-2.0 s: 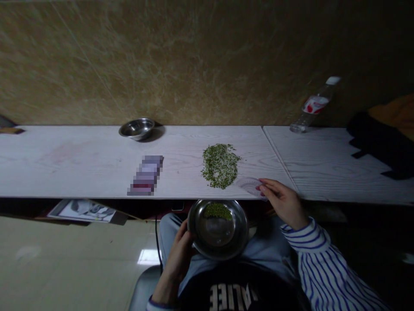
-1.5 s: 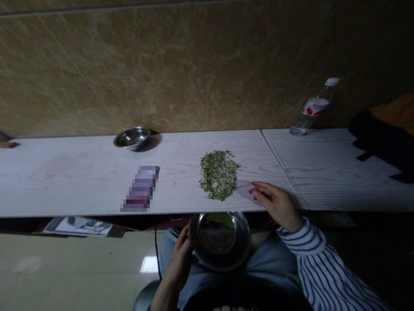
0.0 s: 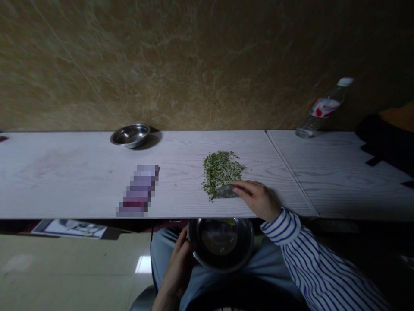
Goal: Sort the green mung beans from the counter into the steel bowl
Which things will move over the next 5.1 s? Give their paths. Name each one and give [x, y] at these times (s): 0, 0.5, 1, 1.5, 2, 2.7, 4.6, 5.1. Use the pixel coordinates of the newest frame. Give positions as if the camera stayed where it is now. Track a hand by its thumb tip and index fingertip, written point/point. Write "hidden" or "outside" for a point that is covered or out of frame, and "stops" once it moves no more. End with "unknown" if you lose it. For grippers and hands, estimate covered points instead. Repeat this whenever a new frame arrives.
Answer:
steel bowl holding mung beans: [221, 244] [226, 243] [223, 244] [221, 242] [219, 243] [216, 242] [204, 246] [219, 250]
clear plastic protractor: [228, 191] [224, 181] [228, 187] [226, 195] [225, 197] [221, 196] [210, 212] [219, 212]
left hand: [196, 241]/[195, 222] [199, 241]/[198, 222] [196, 243]/[194, 223] [195, 243]/[194, 223] [193, 243]/[192, 224] [191, 242]/[191, 223] [177, 247]/[179, 226] [189, 251]/[191, 229]
right hand: [235, 188]/[229, 186] [231, 179]/[225, 177] [239, 186]/[233, 183] [239, 193]/[232, 193] [237, 195]/[231, 194] [233, 195]/[228, 193] [219, 206]/[213, 205] [231, 211]/[225, 207]

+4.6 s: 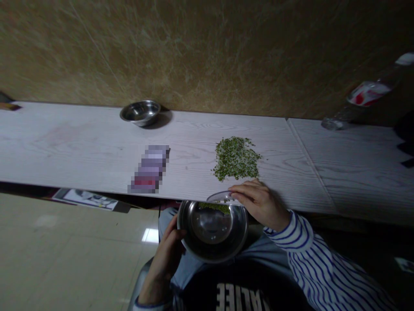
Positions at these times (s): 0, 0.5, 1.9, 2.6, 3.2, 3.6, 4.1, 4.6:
steel bowl holding mung beans: [212, 230] [226, 235] [231, 227] [233, 228] stops
clear plastic protractor: [222, 198] [231, 199] [262, 170] [260, 163] [251, 132] [239, 136] [239, 143] [239, 152]
left hand: [186, 227]/[187, 208] [198, 232]/[199, 212] [205, 219]/[201, 204] [209, 218]/[203, 203] stops
right hand: [232, 193]/[226, 192] [244, 199]/[238, 194] [273, 174]/[269, 170] [270, 167]/[265, 163] [255, 132]/[254, 129] [245, 136]/[242, 133] [243, 144]/[241, 141] [246, 154]/[241, 151]

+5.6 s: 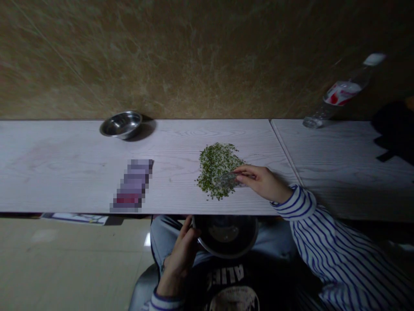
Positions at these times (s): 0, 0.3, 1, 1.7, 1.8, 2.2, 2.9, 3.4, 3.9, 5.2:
steel bowl holding mung beans: [225, 235] [227, 236] [228, 236] [227, 236] [227, 235] [226, 235] [224, 235] [224, 235] [222, 235] [212, 233]
clear plastic protractor: [227, 180] [232, 183] [241, 193] [239, 196] [239, 196] [237, 192] [231, 193] [229, 194] [230, 192] [221, 188]
left hand: [199, 229]/[197, 212] [200, 230]/[198, 214] [202, 231]/[200, 214] [202, 231]/[200, 214] [201, 231]/[199, 214] [201, 231]/[199, 215] [199, 232]/[198, 215] [198, 233]/[197, 215] [197, 233]/[196, 215] [188, 233]/[187, 216]
right hand: [237, 178]/[230, 175] [242, 182]/[235, 179] [251, 190]/[244, 187] [250, 194]/[244, 191] [250, 196]/[244, 192] [247, 193]/[241, 189] [242, 193]/[235, 189] [240, 194]/[233, 190] [239, 192]/[233, 187] [230, 189]/[225, 184]

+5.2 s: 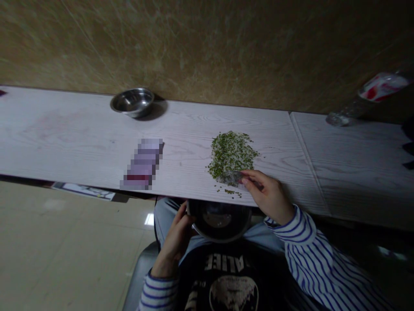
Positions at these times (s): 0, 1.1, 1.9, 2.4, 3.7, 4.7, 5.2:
steel bowl holding mung beans: [219, 220] [217, 222] [219, 223] [217, 223] [231, 228] [214, 223] [220, 226]
clear plastic protractor: [233, 178] [230, 179] [235, 183] [230, 180] [244, 187] [215, 187] [236, 186]
left hand: [195, 217]/[194, 201] [192, 220]/[192, 202] [195, 220]/[194, 202] [192, 220]/[193, 202] [205, 222]/[205, 202] [190, 222]/[190, 202] [195, 221]/[196, 203]
right hand: [243, 179]/[237, 173] [240, 181]/[234, 175] [245, 184]/[240, 179] [240, 182]/[234, 175] [255, 187]/[250, 180] [227, 186]/[218, 181] [247, 187]/[239, 182]

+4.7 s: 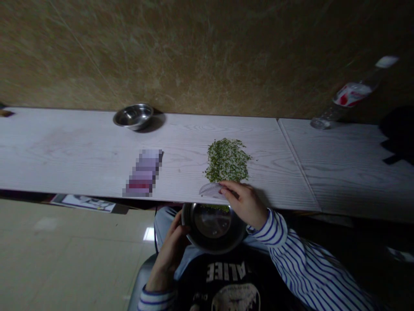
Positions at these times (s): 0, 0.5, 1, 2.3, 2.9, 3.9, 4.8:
steel bowl holding mung beans: [214, 226] [219, 229] hidden [235, 231] stops
clear plastic protractor: [212, 190] [232, 188] [233, 166] [255, 173] [259, 177] [260, 185] [258, 184]
right hand: [223, 189]/[215, 184] [242, 188]/[235, 184] [242, 165]/[235, 162] [262, 173]/[258, 169] [267, 177]/[263, 173] [271, 184]/[268, 182] [267, 184]/[264, 180]

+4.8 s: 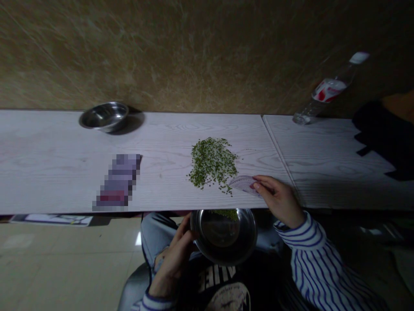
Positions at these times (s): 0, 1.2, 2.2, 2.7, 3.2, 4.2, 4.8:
steel bowl holding mung beans: [224, 235] [224, 235] [222, 235] [220, 235] [216, 235] [213, 234] [213, 234]
clear plastic protractor: [244, 184] [244, 182] [240, 184] [238, 179] [234, 183] [224, 179] [224, 184]
left hand: [196, 231]/[195, 213] [196, 232]/[195, 213] [194, 232]/[193, 213] [193, 232]/[192, 212] [189, 231]/[190, 212] [187, 232]/[187, 212] [185, 232]/[186, 212]
right hand: [253, 184]/[250, 180] [252, 182]/[249, 177] [248, 183]/[245, 179] [245, 179]/[243, 175] [242, 183]/[238, 178] [233, 178]/[227, 173] [233, 181]/[228, 177]

